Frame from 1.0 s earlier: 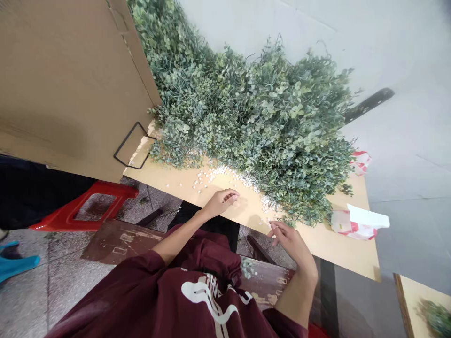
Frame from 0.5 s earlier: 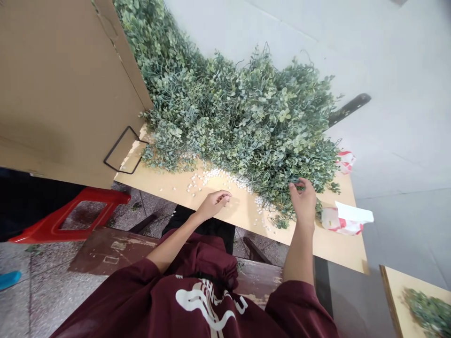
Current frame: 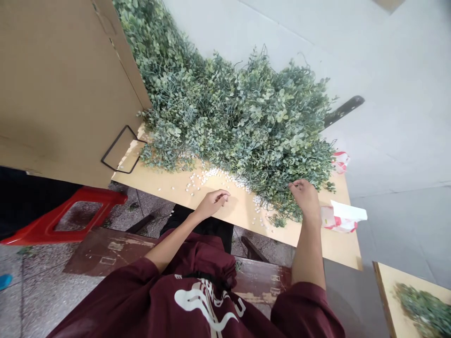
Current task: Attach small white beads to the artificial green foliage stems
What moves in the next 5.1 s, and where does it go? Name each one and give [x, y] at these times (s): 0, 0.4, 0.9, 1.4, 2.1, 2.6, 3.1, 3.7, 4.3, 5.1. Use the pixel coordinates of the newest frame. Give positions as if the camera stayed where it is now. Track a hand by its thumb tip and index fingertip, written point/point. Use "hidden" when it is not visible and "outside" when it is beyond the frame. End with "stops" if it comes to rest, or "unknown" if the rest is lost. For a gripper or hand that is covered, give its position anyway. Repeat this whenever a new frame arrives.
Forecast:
green artificial foliage sprig: [295, 186] [323, 176] [342, 165] [339, 159] [338, 161] [272, 190] [281, 228] [265, 239] [251, 248] [228, 203]
left hand: [227, 197]/[229, 197] [227, 197]/[229, 197] [227, 197]/[230, 197] [226, 196]/[229, 197] [226, 196]/[229, 197] [243, 204]/[243, 183] [241, 240]/[249, 233] [239, 243]/[244, 239] [250, 264]/[256, 238] [227, 199]/[224, 193]
right hand: [290, 184]/[292, 187] [328, 177]/[330, 171] [352, 167]/[358, 158] [344, 166]/[347, 158] [340, 168]/[340, 164] [278, 189]/[278, 187] [284, 226]/[282, 228] unknown

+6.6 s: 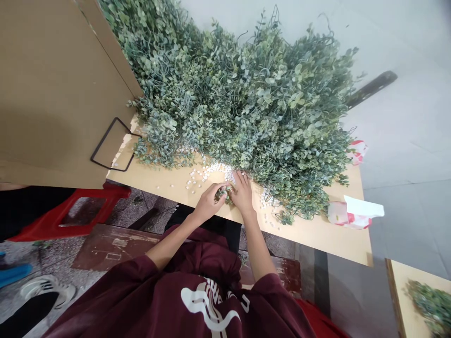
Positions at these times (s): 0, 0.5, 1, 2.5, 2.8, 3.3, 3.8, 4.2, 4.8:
green artificial foliage sprig: [224, 194] [224, 195] [222, 196] [220, 204] [219, 199] [233, 183] [231, 184] stops
heap of small white beads: [221, 171] [217, 169] [208, 173] [216, 175] stops
left hand: [225, 195]/[228, 185] [224, 195]/[228, 186] [224, 197]/[227, 189] [222, 194]/[223, 189] [222, 188]/[227, 191] [237, 174]/[239, 173] [237, 178]/[236, 181] [238, 177]/[237, 183] [237, 177]/[233, 184]
right hand: [230, 183]/[232, 171] [221, 171]/[227, 164] [213, 180]/[210, 170] [241, 188]/[241, 187] [242, 181]/[241, 179] [245, 172]/[243, 171] [240, 178]/[240, 177] [241, 178]/[240, 173] [241, 182]/[241, 180]

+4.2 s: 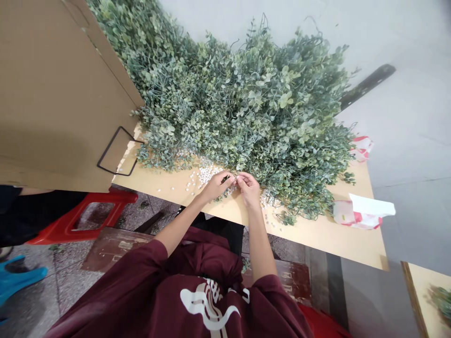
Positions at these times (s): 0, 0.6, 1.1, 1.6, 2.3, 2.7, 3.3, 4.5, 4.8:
green artificial foliage sprig: [229, 185] [228, 188] [228, 188] [229, 189] [228, 189] [228, 189] [229, 188] [212, 196] [210, 193]
left hand: [235, 178]/[235, 183] [234, 177]/[231, 185] [234, 178]/[230, 187] [234, 179]/[233, 188] [235, 179]/[232, 188] [235, 179]/[232, 188] [235, 177]/[232, 186] [205, 200]/[213, 190] [203, 197]/[214, 187]
right hand: [238, 178]/[238, 174] [238, 182]/[238, 181] [238, 181]/[237, 181] [238, 181]/[237, 182] [238, 181]/[238, 182] [237, 181]/[237, 181] [238, 178]/[237, 180] [235, 192]/[233, 192] [238, 192]/[236, 192]

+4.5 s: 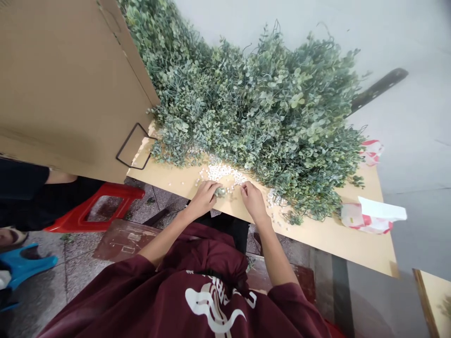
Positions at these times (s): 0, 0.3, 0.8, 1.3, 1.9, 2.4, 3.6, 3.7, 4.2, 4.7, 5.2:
green artificial foliage sprig: [221, 192] [219, 189] [219, 184] [227, 185] [230, 188] [230, 187] [230, 178] stops
left hand: [214, 196]/[222, 186] [212, 192]/[223, 183] [218, 187]/[222, 181] [230, 186]/[231, 180] [234, 188]/[235, 188] [234, 186]/[233, 187] [237, 178]/[237, 179] [238, 177]/[238, 178] [239, 180]/[237, 185] stops
right hand: [243, 189]/[241, 190] [246, 190]/[244, 189] [250, 191]/[247, 191] [242, 189]/[239, 186] [241, 187]/[237, 187] [241, 187]/[236, 187] [240, 178]/[238, 177] [241, 176]/[239, 176] [242, 177]/[239, 179] stops

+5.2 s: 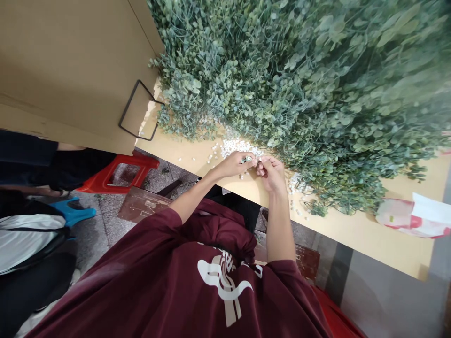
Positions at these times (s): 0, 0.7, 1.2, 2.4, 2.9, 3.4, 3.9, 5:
green artificial foliage sprig: [248, 161] [248, 161] [248, 160] [252, 158] [258, 163] [258, 167] stops
left hand: [260, 162]/[255, 168] [259, 163]/[256, 168] [260, 161]/[256, 167] [255, 161]/[261, 145] [248, 162]/[257, 158] [256, 163]/[261, 162] [255, 165]/[262, 165] [256, 166]/[262, 166]
right hand: [263, 157]/[260, 162] [260, 158]/[261, 163] [260, 157]/[259, 162] [258, 171]/[261, 164] [262, 166]/[264, 169] [266, 168]/[267, 166] [268, 168]/[267, 167] [265, 165]/[264, 166]

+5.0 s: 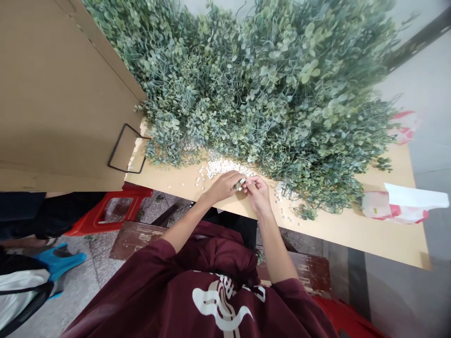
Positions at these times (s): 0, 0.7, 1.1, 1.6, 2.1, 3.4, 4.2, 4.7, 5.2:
green artificial foliage sprig: [242, 184] [277, 225] hidden hidden hidden hidden hidden hidden hidden
green artificial foliage sprig: hidden hidden [249, 142] [243, 154] [251, 159] [246, 211] [221, 215] [242, 217] [241, 195]
left hand: [240, 182]/[246, 181] [256, 213]/[268, 188] [254, 148]/[252, 149] [250, 153]/[253, 153] [250, 154]/[255, 151] [244, 206]/[246, 211] [223, 199]/[227, 204] [233, 215]/[240, 208] [233, 196]/[229, 197]
right hand: [247, 180]/[247, 181] [283, 211]/[283, 213] [299, 229]/[291, 227] [286, 191]/[277, 185] [259, 152]/[255, 146] [257, 210]/[251, 209] [242, 209]/[236, 203] [237, 217]/[235, 225] [250, 192]/[246, 192]

